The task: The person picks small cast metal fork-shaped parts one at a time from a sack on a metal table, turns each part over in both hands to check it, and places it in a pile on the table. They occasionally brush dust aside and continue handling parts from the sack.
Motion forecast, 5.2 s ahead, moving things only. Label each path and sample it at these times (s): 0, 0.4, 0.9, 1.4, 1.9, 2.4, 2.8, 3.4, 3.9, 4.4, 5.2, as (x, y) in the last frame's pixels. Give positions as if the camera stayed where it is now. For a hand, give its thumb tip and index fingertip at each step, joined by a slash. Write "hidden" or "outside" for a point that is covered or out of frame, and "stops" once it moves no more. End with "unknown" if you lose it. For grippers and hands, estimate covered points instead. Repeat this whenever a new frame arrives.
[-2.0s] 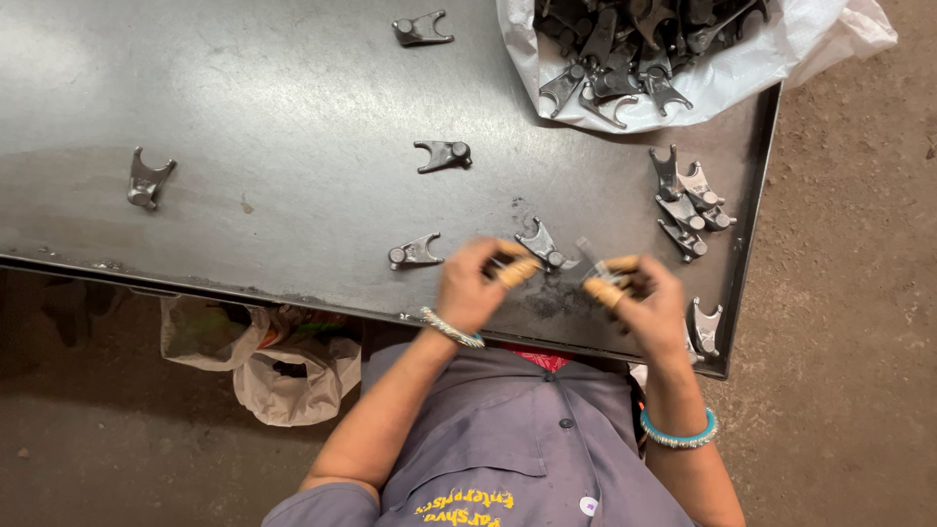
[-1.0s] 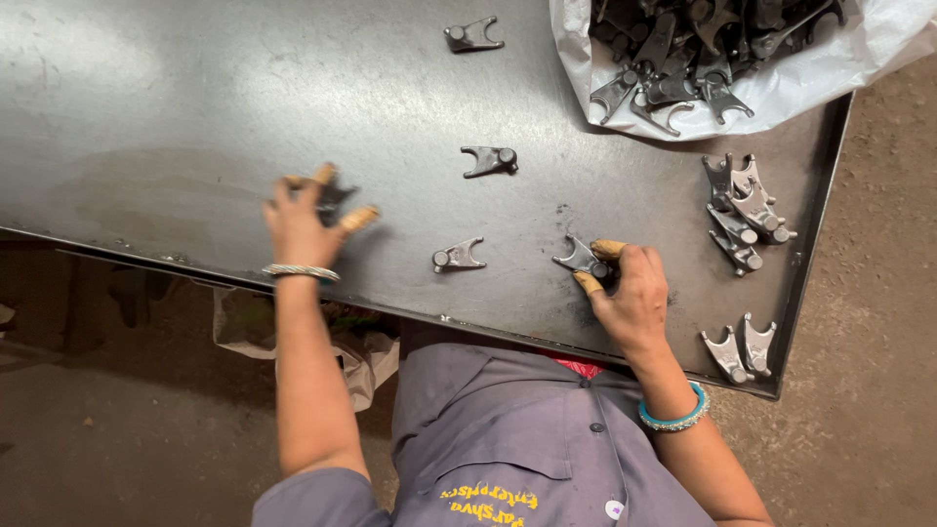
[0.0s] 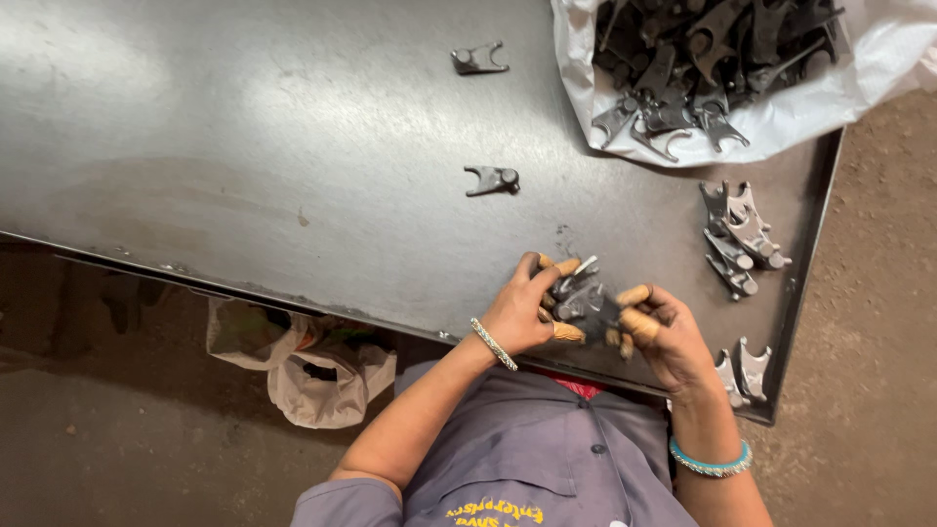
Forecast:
cast metal fork part: (479, 60) (479, 60) (502, 118) (510, 206) (568, 249) stops
cast metal fork part: (493, 181) (493, 181) (503, 181) (523, 229) (584, 270) (580, 277) stops
cast metal fork part: (574, 278) (576, 277) (575, 286) (603, 285) (623, 301) (616, 312) (602, 315) hidden hidden hidden hidden
cast metal fork part: (575, 305) (596, 318) (596, 318) (596, 318) (596, 318) (596, 318) (596, 318) (596, 318) (606, 302) (618, 311) (557, 310)
left hand: (563, 326)/(573, 261) (515, 136)/(485, 59) (540, 167)/(511, 100) (525, 257)/(520, 198) (572, 292)/(577, 264) (587, 311)/(590, 289) (578, 309)/(577, 296) (533, 273)/(538, 269) (552, 283)/(555, 270) (586, 322)/(589, 297) (525, 314)/(528, 301)
right hand: (624, 314)/(614, 304) (732, 229)/(770, 198) (539, 308)/(563, 287) (605, 321)/(617, 298) (632, 338)/(663, 300) (653, 317)/(623, 305) (634, 323)/(608, 316) (657, 275)/(680, 245) (608, 316)/(618, 311) (660, 312)/(639, 311) (587, 319)/(590, 305)

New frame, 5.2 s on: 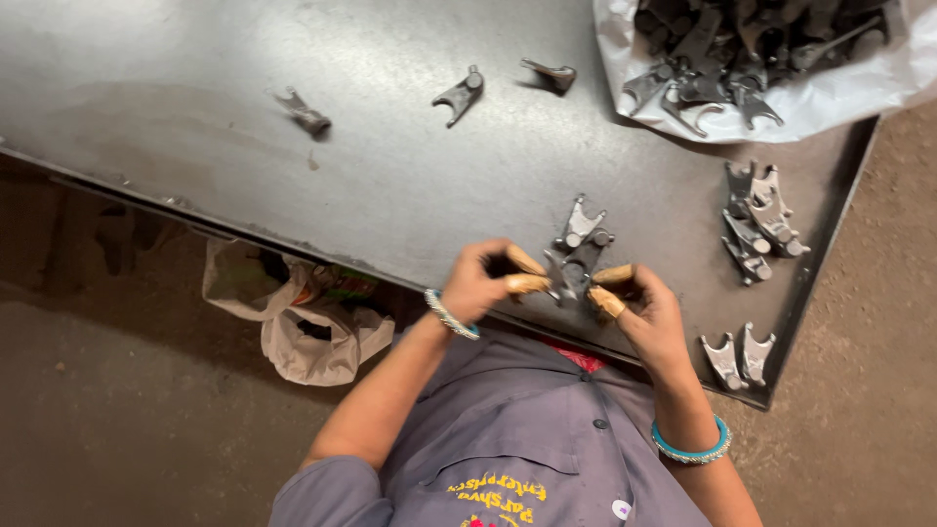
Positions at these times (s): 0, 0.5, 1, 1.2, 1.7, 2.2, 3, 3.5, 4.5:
cast metal fork part: (580, 224) (580, 224) (580, 224) (580, 224) (580, 224) (580, 224) (584, 247) (589, 256) (589, 256)
cast metal fork part: (590, 249) (604, 254) (608, 255) (598, 262) (614, 283) (615, 293) (654, 289) (641, 288) (604, 289)
cast metal fork part: (568, 278) (286, 306) (260, 365) hidden hidden hidden hidden hidden hidden
cast metal fork part: (305, 114) (305, 114) (305, 114) (305, 114) (351, 84) (428, 132) (547, 207) (539, 217) (537, 224)
cast metal fork part: (460, 95) (460, 95) (460, 95) (460, 95) (460, 95) (519, 77) (560, 233) (557, 240) (551, 250)
cast metal fork part: (550, 75) (550, 75) (550, 75) (550, 75) (550, 75) (550, 77) (572, 214) stops
left hand: (534, 281)/(537, 269) (281, 308)/(270, 304) (227, 357)/(220, 355) (186, 278)/(164, 289) (427, 120)/(331, 40) (550, 140)/(548, 55) (577, 267)/(576, 205) (574, 263)/(560, 209) (569, 279)/(574, 271)
right hand: (594, 292)/(598, 279) (596, 273)/(621, 234) (600, 276)/(623, 241) (585, 276)/(609, 237) (592, 293)/(626, 268) (607, 316)/(635, 272) (655, 306)/(652, 283) (657, 305)/(639, 286) (598, 314)/(645, 289)

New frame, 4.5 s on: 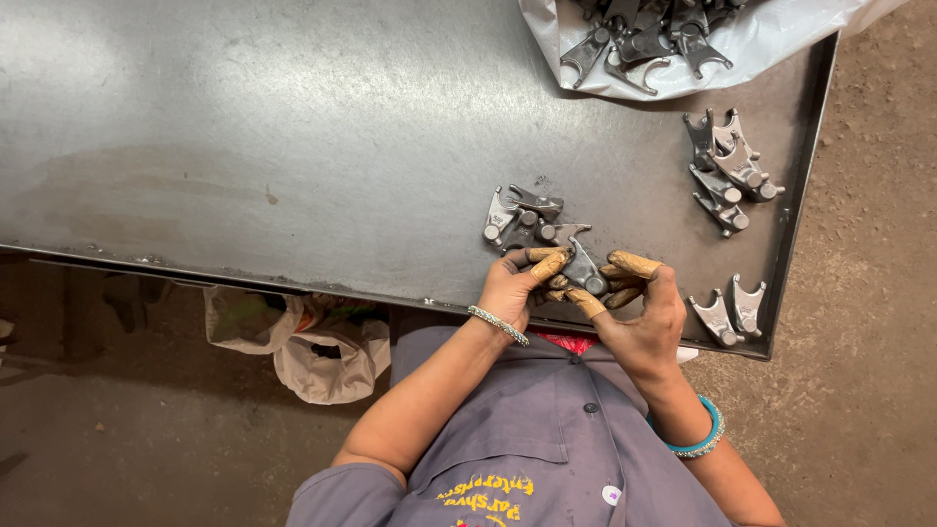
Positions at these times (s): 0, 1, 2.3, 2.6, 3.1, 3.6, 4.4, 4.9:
cast metal fork part: (564, 234) (568, 229) (583, 286) hidden hidden hidden hidden hidden
cast metal fork part: (583, 268) (286, 363) hidden hidden hidden hidden hidden hidden
cast metal fork part: (501, 215) (501, 215) (501, 215) (501, 215) (503, 214) (504, 214) (557, 222) (534, 213)
cast metal fork part: (537, 203) (537, 203) (537, 203) (537, 203) (551, 244) (566, 252) (612, 254) (627, 238)
left hand: (552, 261)/(556, 252) (265, 358)/(263, 348) (177, 347)/(172, 355) (306, 241)/(282, 236) (527, 280)/(510, 209) (520, 276)/(515, 220) (549, 281)/(552, 235) (561, 276)/(549, 239)
right hand: (583, 293)/(624, 261) (555, 245)/(566, 217) (590, 274)/(581, 243) (623, 171)/(652, 117) (573, 262)/(577, 249) (575, 276)/(589, 257) (656, 254)/(631, 263) (652, 253)/(656, 248)

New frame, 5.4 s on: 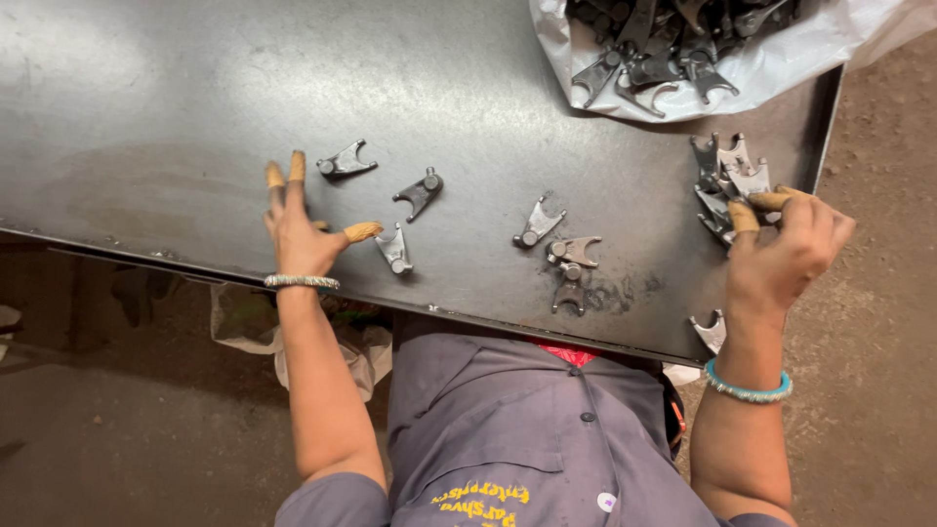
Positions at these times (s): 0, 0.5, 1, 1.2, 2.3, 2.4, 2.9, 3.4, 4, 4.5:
cast metal fork part: (574, 252) (574, 252) (574, 252) (574, 252) (574, 252) (574, 252) (569, 257) (592, 273) (563, 269) (590, 220)
cast metal fork part: (570, 290) (573, 277) (611, 293) (608, 294) (724, 161) stops
cast metal fork part: (344, 161) (397, 185) (419, 210) (440, 213) (522, 221) stops
cast metal fork part: (419, 193) (419, 193) (445, 204) (466, 201) (499, 181) stops
cast metal fork part: (394, 250) (408, 265) (455, 299) (479, 300) (541, 306) stops
left hand: (377, 233)/(296, 157) (433, 260)/(385, 170) (437, 298)/(402, 208) (457, 294)/(424, 208) (541, 274)/(520, 209) (540, 272)/(521, 209) (533, 269)/(520, 205) (564, 282)/(565, 244) (556, 268)/(562, 261) (497, 230)/(479, 194)
right hand: (735, 210)/(759, 209) (559, 283)/(582, 261) (646, 295)/(647, 265) (644, 294)/(645, 263) (723, 188)/(746, 184) (688, 209)/(711, 196) (596, 268)/(606, 243) (644, 283)/(657, 245) (617, 276)/(604, 263) (633, 235)/(623, 224)

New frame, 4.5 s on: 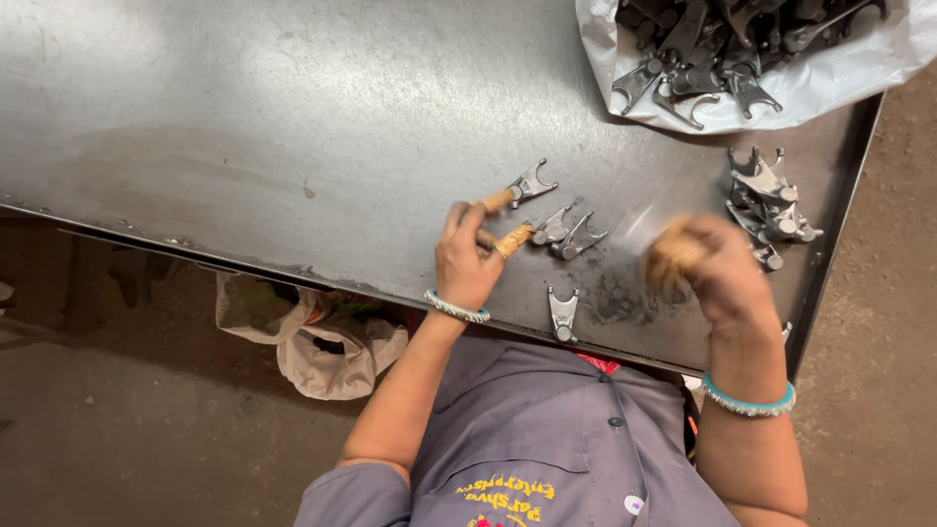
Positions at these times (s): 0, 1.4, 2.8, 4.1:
cast metal fork part: (578, 240) (578, 240) (578, 240) (593, 269)
cast metal fork part: (530, 184) (639, 286) (654, 285) hidden
left hand: (521, 233)/(505, 196) (549, 324)/(545, 239) (594, 278)/(578, 249) (555, 253)/(541, 235)
right hand: (661, 246)/(651, 234) (629, 300)/(660, 277) (669, 295)/(673, 279) (591, 282)/(597, 265)

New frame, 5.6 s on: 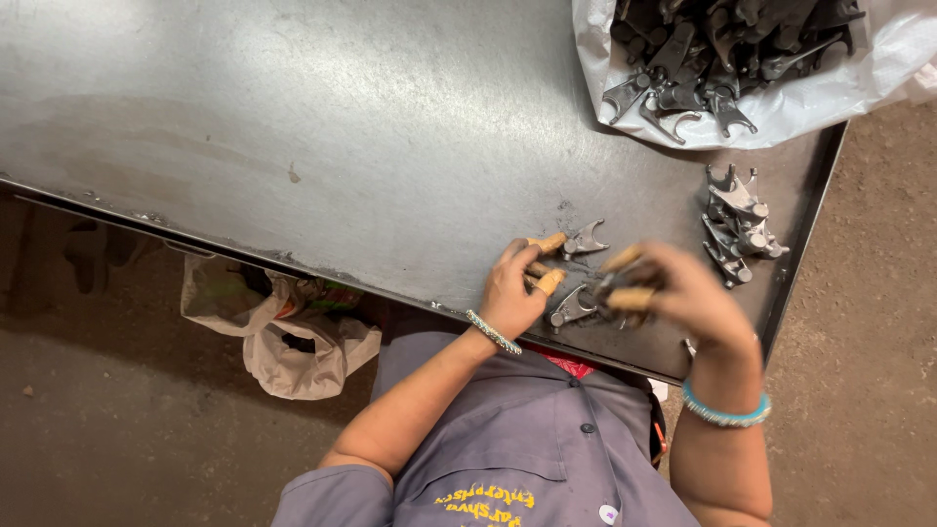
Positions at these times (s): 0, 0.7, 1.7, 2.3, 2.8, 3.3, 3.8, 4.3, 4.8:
cast metal fork part: (584, 240) (586, 242) (594, 278) hidden hidden hidden hidden hidden hidden
cast metal fork part: (571, 306) (571, 306) (571, 306) (571, 306) (562, 315) (593, 295) (600, 289) (600, 274) (739, 195)
left hand: (556, 276)/(543, 252) (546, 267)/(544, 245) (570, 279)/(573, 259) (537, 257)/(530, 242) (531, 245)/(530, 232) (547, 282)/(556, 241) (569, 303)/(563, 270) (553, 267)/(562, 255) (544, 272)/(580, 291)
right hand: (615, 299)/(608, 268) (574, 263)/(600, 257) (634, 286)/(616, 280) (744, 157)/(739, 154) (572, 332)/(558, 299) (611, 305)/(624, 268) (623, 295)/(631, 262) (603, 288)/(609, 266) (712, 214)/(760, 186)

